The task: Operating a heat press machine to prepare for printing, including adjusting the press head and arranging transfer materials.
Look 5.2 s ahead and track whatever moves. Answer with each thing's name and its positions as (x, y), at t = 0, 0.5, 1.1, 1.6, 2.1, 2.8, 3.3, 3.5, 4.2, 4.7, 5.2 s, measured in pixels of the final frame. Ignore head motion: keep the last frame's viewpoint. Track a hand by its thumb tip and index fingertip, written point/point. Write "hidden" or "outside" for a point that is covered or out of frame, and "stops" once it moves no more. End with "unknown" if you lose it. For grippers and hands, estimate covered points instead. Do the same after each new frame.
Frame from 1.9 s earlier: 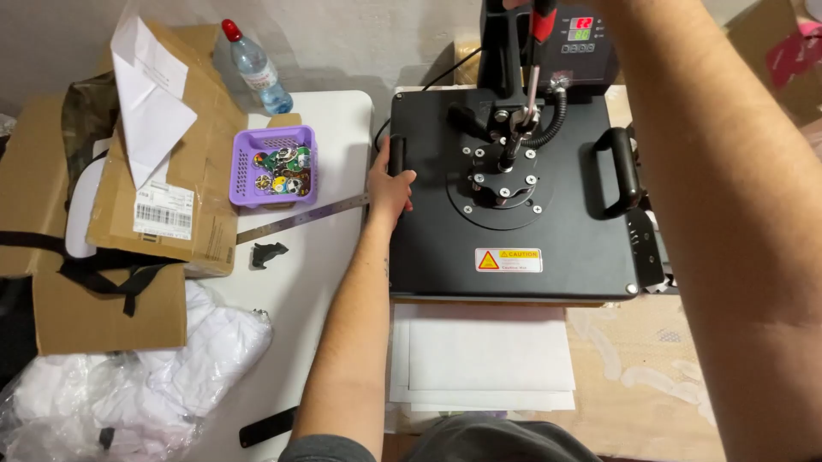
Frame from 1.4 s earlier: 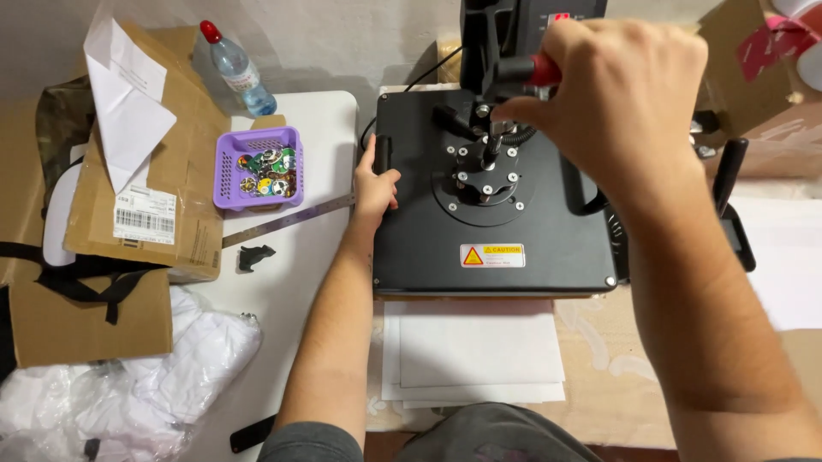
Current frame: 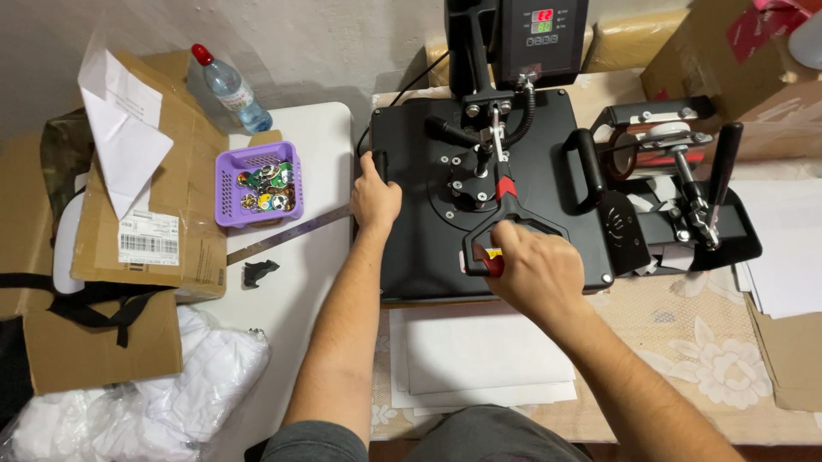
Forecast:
left hand: (385, 185)/(369, 156) (386, 186)/(369, 156) (386, 188)/(369, 156) (386, 185)/(366, 156) (393, 218)/(372, 190) (383, 204)/(382, 207) (378, 202)/(380, 212) (378, 205)/(380, 218) (379, 206)/(379, 219) (384, 207)/(382, 210) (384, 204)/(380, 204)
right hand: (498, 264)/(501, 242) (486, 240)/(501, 196) (489, 241)/(500, 197) (482, 245)/(499, 200) (484, 255)/(501, 204) (454, 280)/(498, 210) (470, 266)/(495, 205) (476, 272)/(494, 211) (476, 266)/(498, 215) (473, 292)/(495, 216) (456, 282)/(484, 214)

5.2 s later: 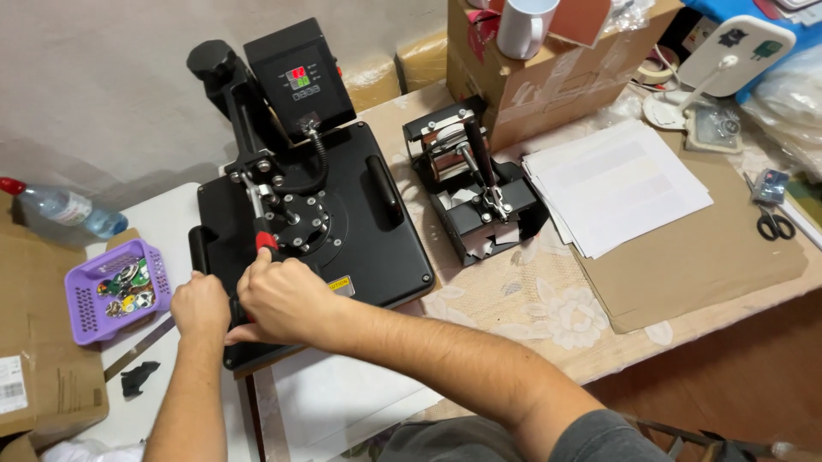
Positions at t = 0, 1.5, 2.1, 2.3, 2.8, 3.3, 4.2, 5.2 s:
black heat press lever with red grip: (270, 259) (249, 270) (278, 259) stops
left hand: (203, 280)/(202, 279) (235, 274)/(228, 229) (300, 248)/(243, 231) (301, 247)/(248, 232) (302, 249)/(254, 235) (302, 249)/(261, 235) stops
right hand: (233, 343)/(252, 270) (252, 285)/(259, 275) (519, 252)/(536, 243) (513, 254)/(527, 244) (518, 259)/(525, 255) (566, 250)/(559, 243) (592, 197)/(575, 204) (513, 113)/(540, 102)

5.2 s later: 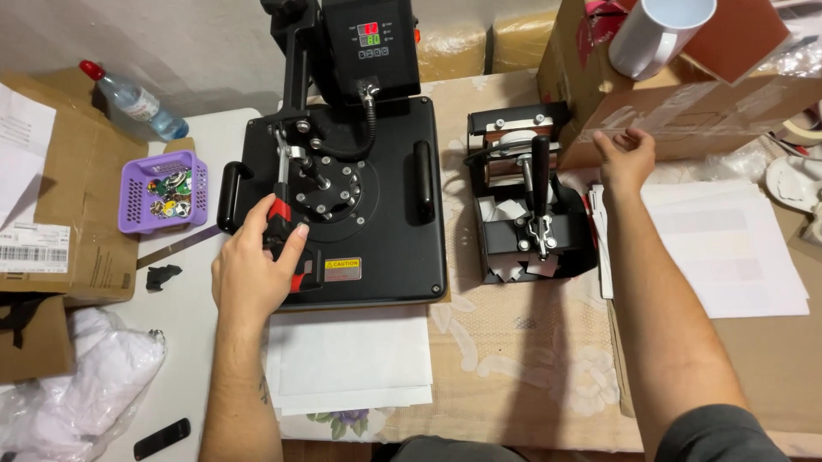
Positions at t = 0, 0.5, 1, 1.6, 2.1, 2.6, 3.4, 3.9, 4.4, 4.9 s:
right hand: (595, 134)/(632, 130) (612, 126)/(621, 130) (616, 125)/(616, 127) (616, 126)/(618, 130) (636, 131)/(640, 125) (618, 133)/(617, 133) (632, 111)/(635, 107) (637, 103)/(632, 112) (625, 158)/(632, 156) (613, 120)/(624, 121)

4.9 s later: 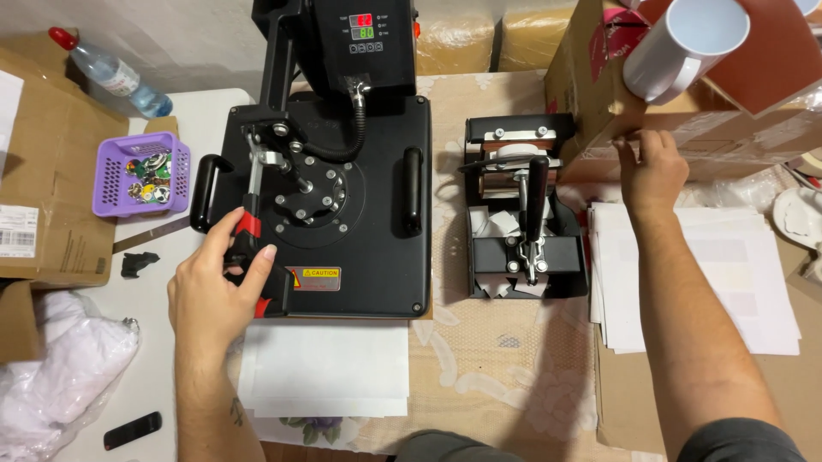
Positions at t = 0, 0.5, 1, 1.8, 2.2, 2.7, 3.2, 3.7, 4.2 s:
left hand: (268, 250)/(242, 212) (268, 249)/(240, 213) (270, 247)/(243, 211) (270, 246)/(243, 211) (264, 247)/(237, 211) (506, 378)/(514, 347) (505, 335)/(516, 309) (516, 324)/(521, 294) (516, 352)/(517, 309)
right hand: (616, 137)/(628, 139) (650, 183)/(655, 205) (648, 146)/(667, 143) (652, 145)/(652, 143) (664, 202)/(654, 205) (496, 361)/(486, 370) (521, 293)/(509, 278) (516, 288)/(498, 281) (541, 275)/(526, 271)

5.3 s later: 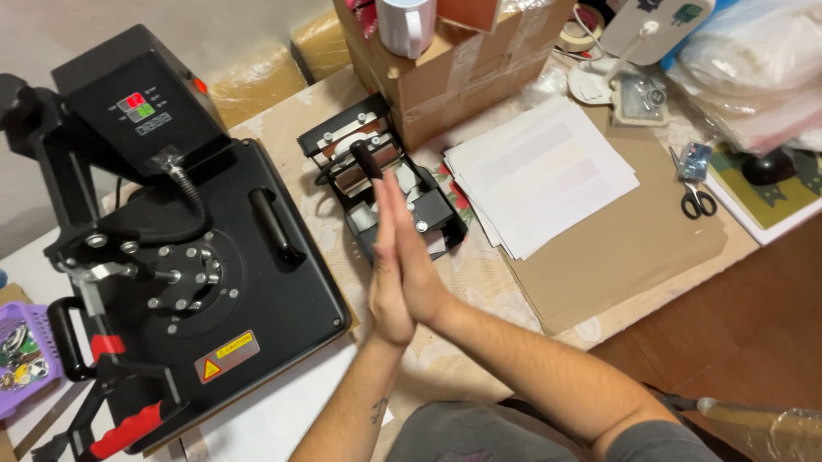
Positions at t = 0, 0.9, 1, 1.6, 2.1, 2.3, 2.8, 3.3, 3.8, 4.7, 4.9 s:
left hand: (378, 245)/(379, 191) (416, 228)/(426, 229) (425, 231)/(432, 232) (427, 265)/(440, 262) (388, 334)/(398, 323) (373, 354)/(381, 342) (365, 351)/(375, 341) outside outside (98, 339)/(40, 312) (101, 338)/(46, 310)
right hand: (416, 210)/(400, 168) (430, 244)/(426, 216) (433, 249)/(433, 219) (432, 263)/(429, 257) (473, 142)/(466, 134) (462, 136)/(467, 132) (493, 125)/(502, 111) (527, 169)/(536, 153) outside/(15, 417) (52, 453)/(80, 363) (52, 452)/(78, 372)

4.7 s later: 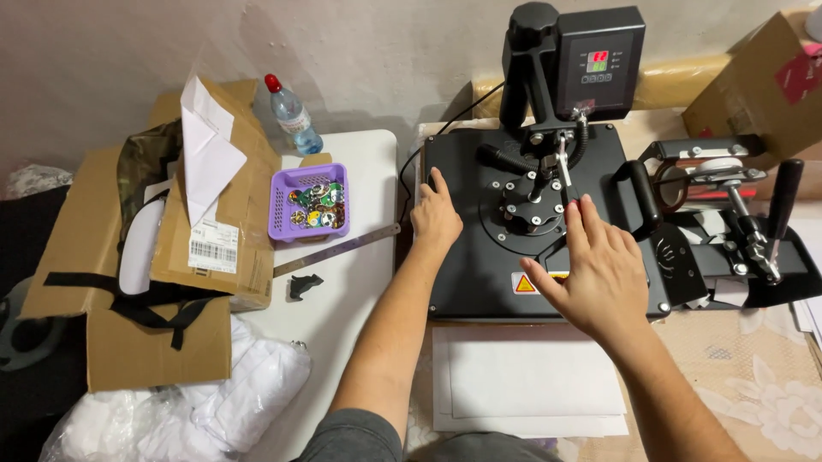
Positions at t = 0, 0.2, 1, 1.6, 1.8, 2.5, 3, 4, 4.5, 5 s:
right hand: (524, 265)/(573, 210) (523, 265)/(564, 216) (523, 269)/(552, 227) (526, 269)/(560, 218) (527, 268)/(579, 205) (524, 263)/(569, 207) (524, 264)/(561, 217) (543, 285)/(570, 215) (545, 277)/(555, 225) (543, 282)/(548, 229)

